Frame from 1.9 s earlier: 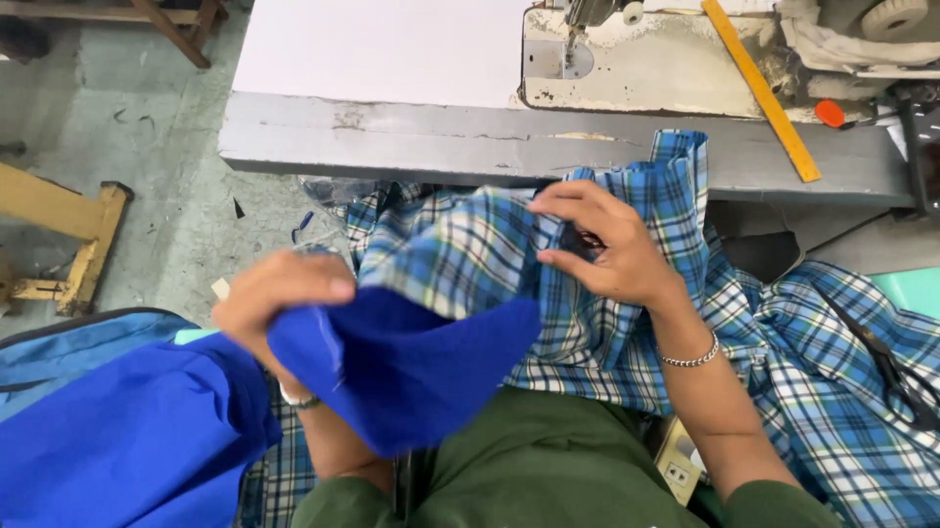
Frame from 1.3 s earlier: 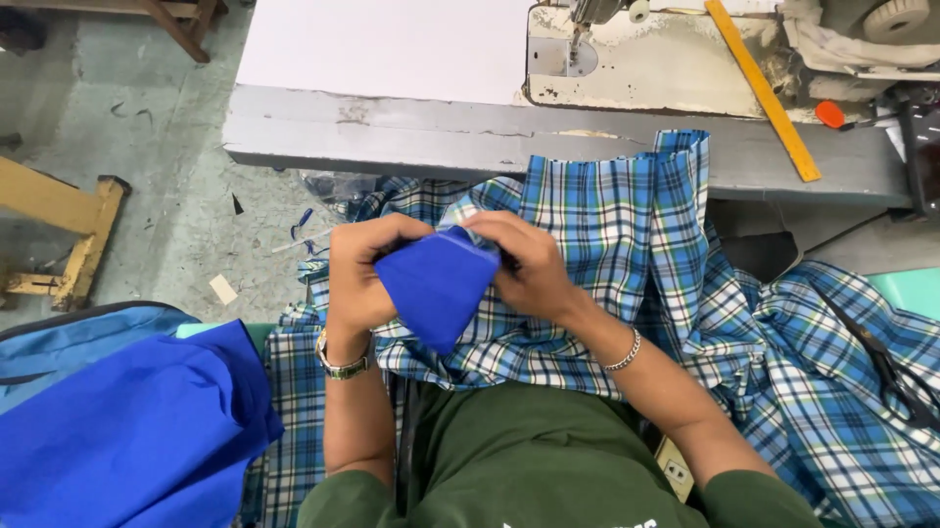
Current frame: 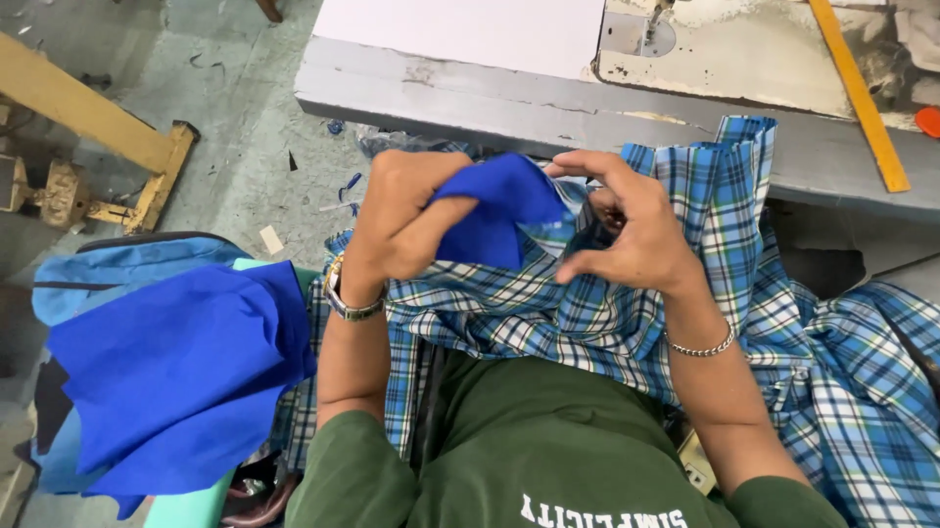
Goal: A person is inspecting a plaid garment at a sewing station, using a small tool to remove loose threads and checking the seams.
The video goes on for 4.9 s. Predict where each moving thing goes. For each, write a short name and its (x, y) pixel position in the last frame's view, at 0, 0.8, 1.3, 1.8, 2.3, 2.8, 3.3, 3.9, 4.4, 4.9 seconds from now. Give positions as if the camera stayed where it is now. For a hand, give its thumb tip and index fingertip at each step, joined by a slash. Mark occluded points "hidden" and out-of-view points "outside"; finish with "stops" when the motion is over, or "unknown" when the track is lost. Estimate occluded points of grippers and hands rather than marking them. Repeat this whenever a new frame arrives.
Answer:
blue plaid garment with blue pocket lining: (551, 286) (607, 266) (619, 266) (627, 274) (590, 277) (577, 268) (575, 263) (529, 279) (561, 265) (630, 272)
small red thread snips: (605, 217) (833, 259) (841, 233) (811, 248) (647, 248) (645, 252) (708, 267) (740, 291) (732, 299) (762, 323)
left hand: (482, 189)/(468, 214) (475, 189)/(443, 231) (519, 185)/(530, 200) (596, 249)/(599, 213) (577, 216)/(600, 221) (575, 223)/(598, 218) (462, 209)/(480, 202) (192, 219)/(213, 216) (438, 189)/(423, 171) (600, 250)/(634, 214)
right hand: (556, 264)/(564, 156) (766, 236)/(774, 250) (780, 210)/(797, 214) (864, 232)/(811, 210) (615, 247)/(630, 221) (616, 240)/(629, 224) (646, 278)/(662, 233) (691, 297)/(699, 280) (690, 280)/(701, 288) (717, 304)/(717, 310)

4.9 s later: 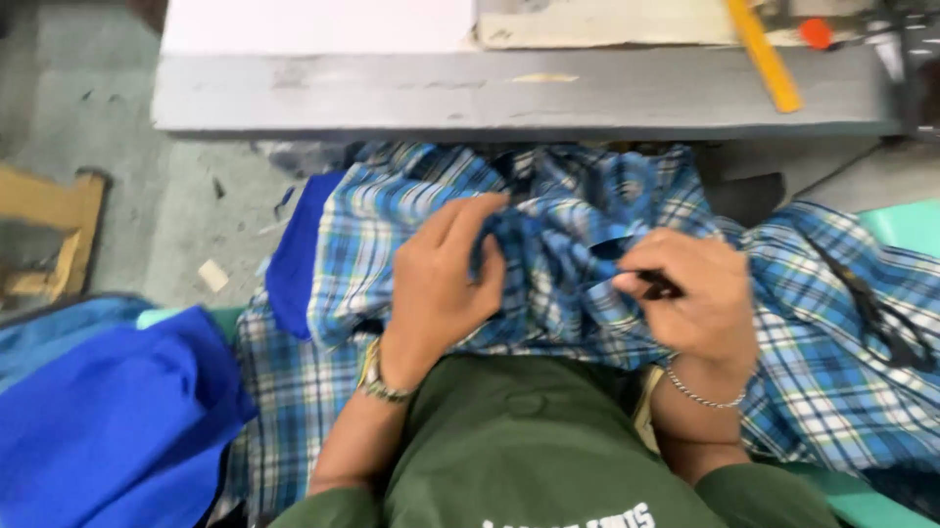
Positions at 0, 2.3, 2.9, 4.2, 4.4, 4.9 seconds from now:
blue plaid garment with blue pocket lining: (521, 257) (240, 302) (386, 283) (385, 282) (382, 283) (373, 291)
small red thread snips: (656, 283) (488, 295) (681, 229) (588, 263) (610, 225) (549, 277)
left hand: (488, 239)/(508, 197) outside (210, 139)/(198, 113) (548, 322)/(495, 309) (544, 302)/(498, 301) (501, 220)/(487, 228)
right hand: (611, 273)/(615, 277) (475, 311)/(446, 289) (625, 232)/(618, 208) (548, 265)/(572, 293) (564, 221)/(569, 224) (534, 288)/(552, 234)

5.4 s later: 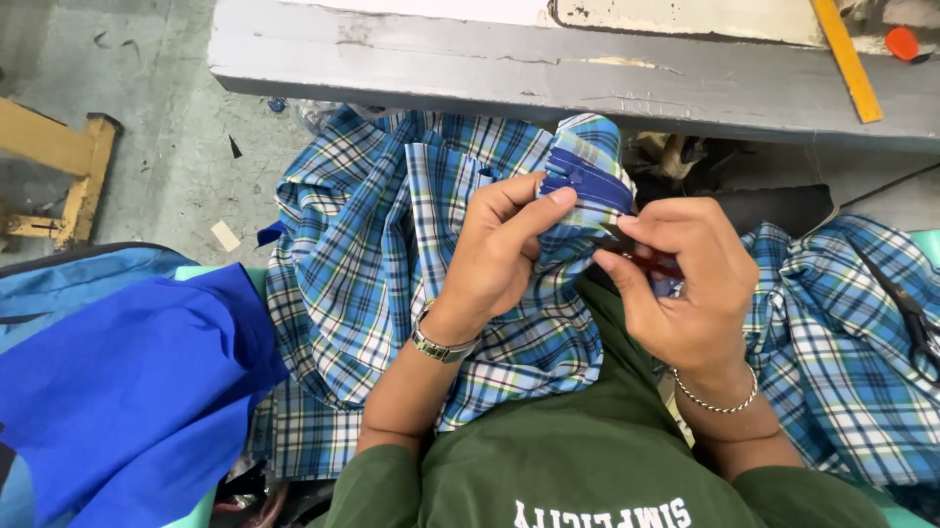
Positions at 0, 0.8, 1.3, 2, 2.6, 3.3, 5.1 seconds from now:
blue plaid garment with blue pocket lining: (438, 264) (441, 261) (445, 262) (439, 266) (440, 268) (450, 260) (410, 128)
small red thread snips: (646, 257) (645, 250) (632, 260) (623, 241) (619, 241) (803, 32) (832, 33)
left hand: (567, 194)/(560, 223) (583, 208)/(602, 212) (599, 202)/(589, 236) (593, 201)/(578, 237) (592, 205)/(592, 233) (579, 354)/(604, 303) (401, 109)/(465, 100)
right hand: (600, 244)/(625, 221) (611, 239)/(623, 223) (616, 253)/(624, 239) (621, 235)/(627, 236) (618, 239)/(625, 238) (777, 15)/outside (757, 244)/(666, 170)

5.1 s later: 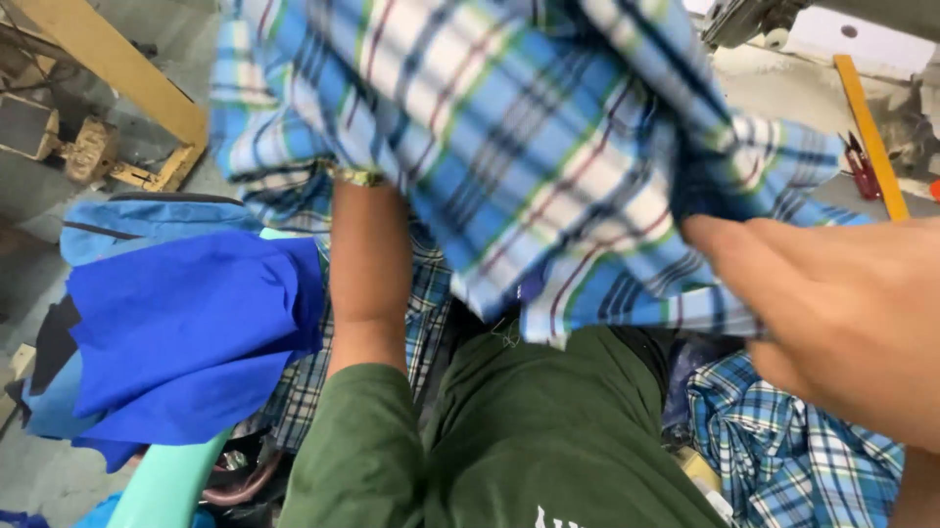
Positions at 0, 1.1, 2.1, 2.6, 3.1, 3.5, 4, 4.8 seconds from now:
blue plaid garment with blue pocket lining: (499, 154) (462, 179) (513, 214) (561, 246) (546, 271) (548, 281) (560, 252) (434, 204)
left hand: (490, 142)/(545, 146) (388, 128)/(450, 155) outside (604, 289)/(664, 245) (600, 258)/(578, 213) (625, 262)/(616, 215) (540, 124)/(418, 149) unknown
right hand: (771, 307)/(705, 227) (625, 12)/outside unknown

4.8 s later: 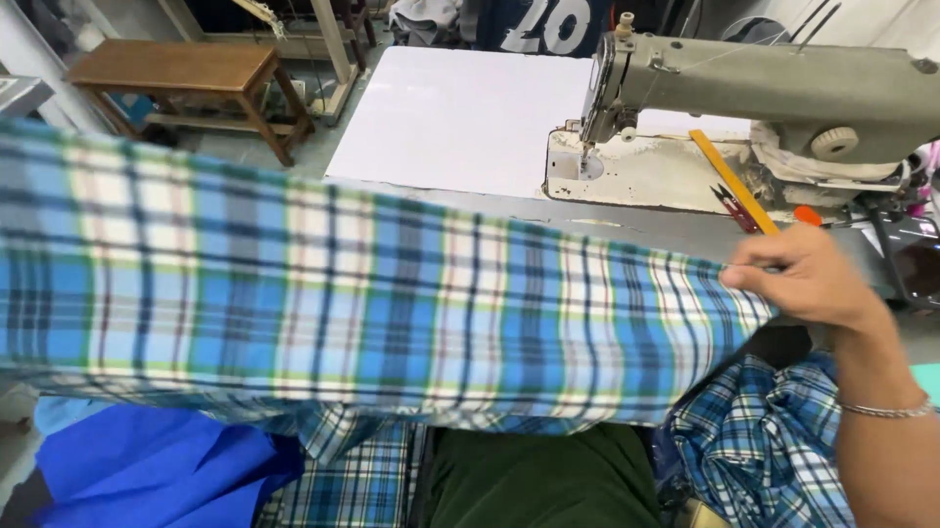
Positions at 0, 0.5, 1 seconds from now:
blue plaid garment with blue pocket lining: (397, 308) (429, 394) (449, 447)

